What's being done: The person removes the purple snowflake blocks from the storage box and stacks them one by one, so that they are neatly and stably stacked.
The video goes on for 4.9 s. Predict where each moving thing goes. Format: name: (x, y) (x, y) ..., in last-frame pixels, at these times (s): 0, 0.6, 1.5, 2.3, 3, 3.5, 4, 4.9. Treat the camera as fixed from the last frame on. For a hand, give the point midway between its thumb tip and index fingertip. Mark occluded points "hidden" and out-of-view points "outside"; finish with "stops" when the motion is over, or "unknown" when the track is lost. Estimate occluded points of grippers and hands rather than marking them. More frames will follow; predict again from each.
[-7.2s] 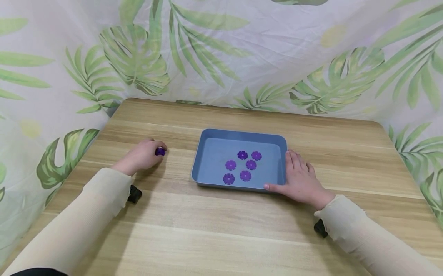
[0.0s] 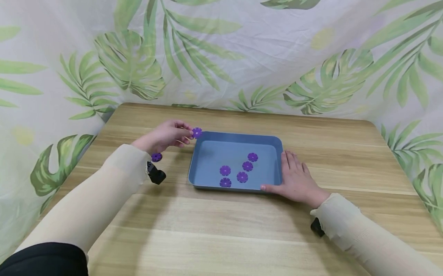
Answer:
purple snowflake block: (197, 133) (177, 137) (158, 150) (155, 155) stops
left hand: (181, 132) (163, 137) (143, 149) (140, 155) stops

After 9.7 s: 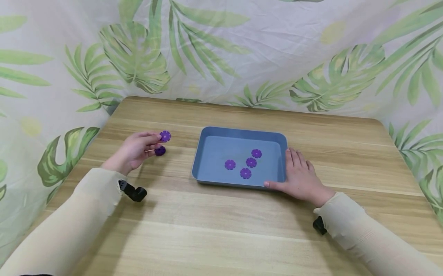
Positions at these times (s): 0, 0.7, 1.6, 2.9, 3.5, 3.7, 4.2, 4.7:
purple snowflake block: (165, 136) (154, 143) (156, 149) hidden (160, 149) stops
left hand: (151, 137) (140, 144) (140, 148) unknown

